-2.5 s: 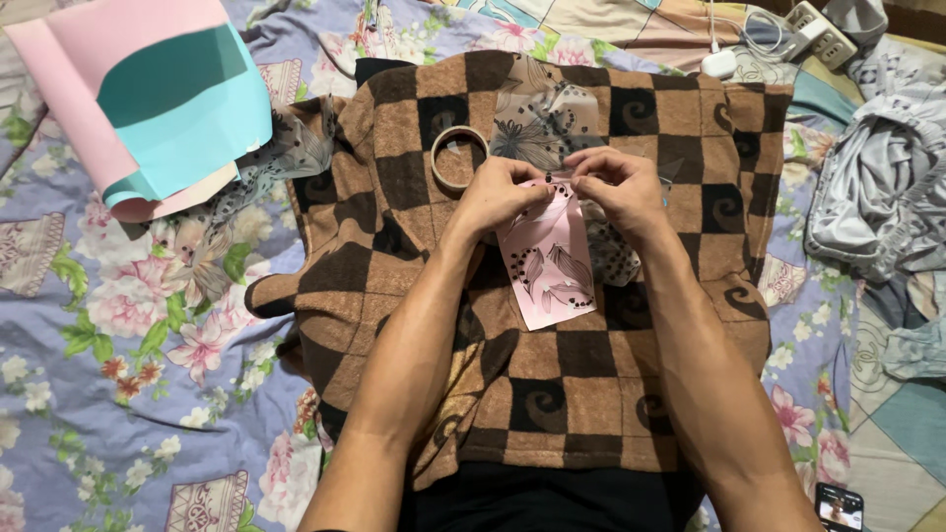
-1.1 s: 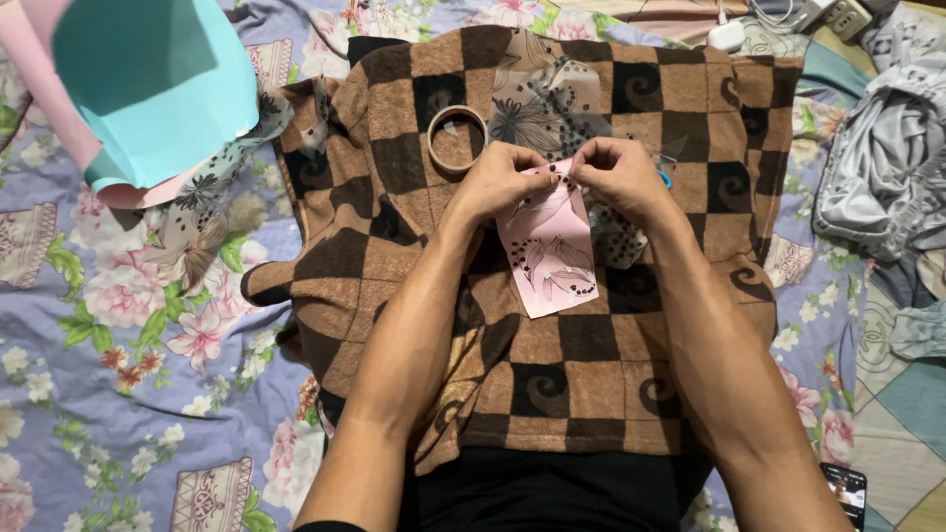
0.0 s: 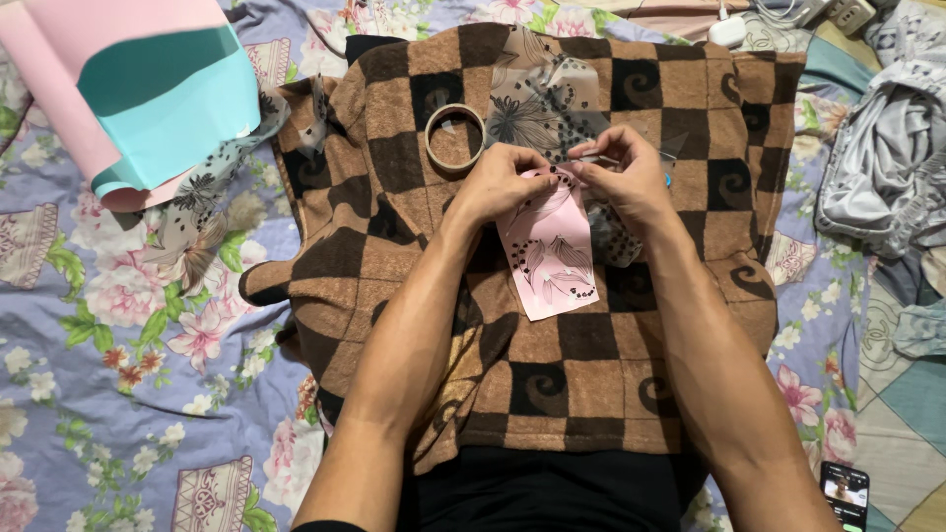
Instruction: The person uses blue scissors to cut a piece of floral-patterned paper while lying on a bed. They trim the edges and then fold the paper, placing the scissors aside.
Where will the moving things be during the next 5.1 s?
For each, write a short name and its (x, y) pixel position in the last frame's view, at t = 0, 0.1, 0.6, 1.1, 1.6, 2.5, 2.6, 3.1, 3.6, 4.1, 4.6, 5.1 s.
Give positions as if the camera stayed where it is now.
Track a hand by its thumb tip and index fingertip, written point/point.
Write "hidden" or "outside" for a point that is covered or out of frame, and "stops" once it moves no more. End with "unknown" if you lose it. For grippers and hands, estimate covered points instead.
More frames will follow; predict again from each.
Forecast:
right hand: (579, 167)/(597, 150) (582, 168)/(599, 147) (580, 169)/(594, 145) (591, 167)/(593, 167) (571, 173)/(575, 172) (564, 176)/(571, 174) (564, 179)/(571, 174) (565, 179)/(579, 172) (565, 178)/(573, 178) (565, 180)/(572, 177) (570, 179)/(575, 153) (572, 171)/(563, 173)

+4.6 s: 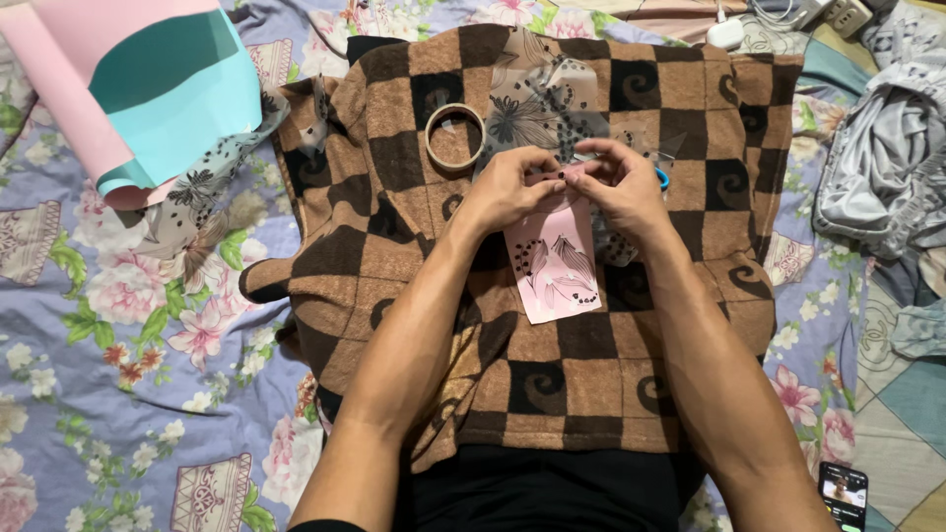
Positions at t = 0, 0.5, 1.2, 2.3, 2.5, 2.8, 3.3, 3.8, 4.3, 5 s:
roll of white tape: (455, 137) (455, 137) (455, 137) (448, 122) (467, 95) (510, 128) (527, 150) (533, 165) stops
blue-handled scissors: (661, 177) (661, 177) (661, 177) (620, 167) (614, 174) (617, 155) (561, 173) (571, 161) (578, 159) (583, 162)
left hand: (562, 187)/(557, 182) (555, 180)/(550, 179) (538, 190)/(533, 161) (455, 147)/(456, 121) (477, 127)/(445, 78) (535, 158)/(485, 73) (545, 185)/(541, 123) (551, 196)/(551, 136) (548, 199)/(553, 139) (550, 200)/(554, 144)
right hand: (573, 178)/(578, 152) (575, 170)/(566, 172) (590, 157)/(579, 162) (627, 185)/(630, 162) (621, 190)/(626, 162) (617, 174)/(629, 138) (591, 202)/(577, 155) (598, 184)/(579, 146) (606, 186)/(581, 147) (613, 188)/(584, 157)

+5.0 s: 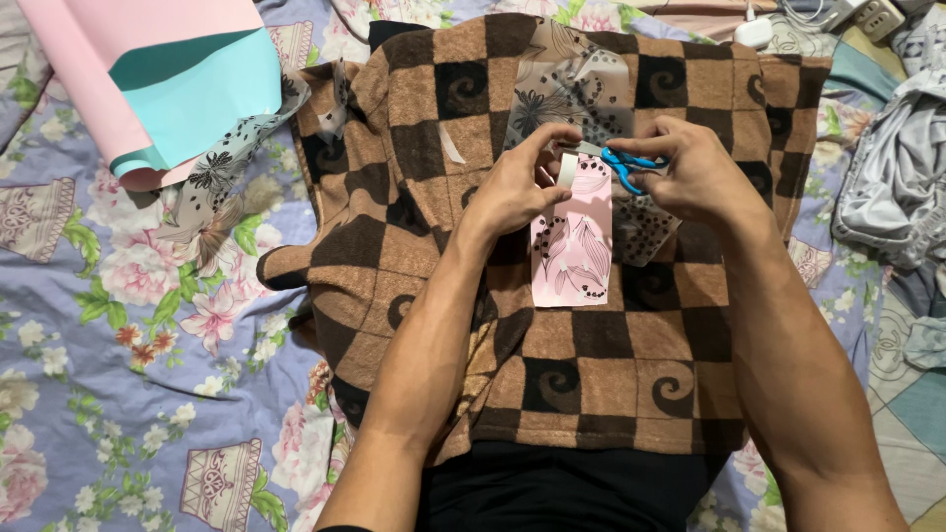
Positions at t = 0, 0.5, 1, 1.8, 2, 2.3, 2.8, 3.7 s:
roll of white tape: (560, 164) (563, 162) (559, 148) (501, 132) stops
blue-handled scissors: (613, 160) (614, 163) (639, 155) (677, 160) stops
left hand: (570, 197)/(578, 139) (573, 199)/(578, 125) (564, 185)/(558, 85) (582, 191)/(591, 153) (577, 197)/(588, 164) (573, 200)/(586, 168) (531, 170)/(522, 174) (578, 172)/(568, 150)
right hand: (637, 187)/(608, 154) (632, 191)/(607, 145) (639, 175)/(642, 135) (618, 170)/(619, 159) (605, 174)/(607, 164) (592, 177)/(596, 170) (607, 178)/(609, 179) (611, 186)/(608, 184)

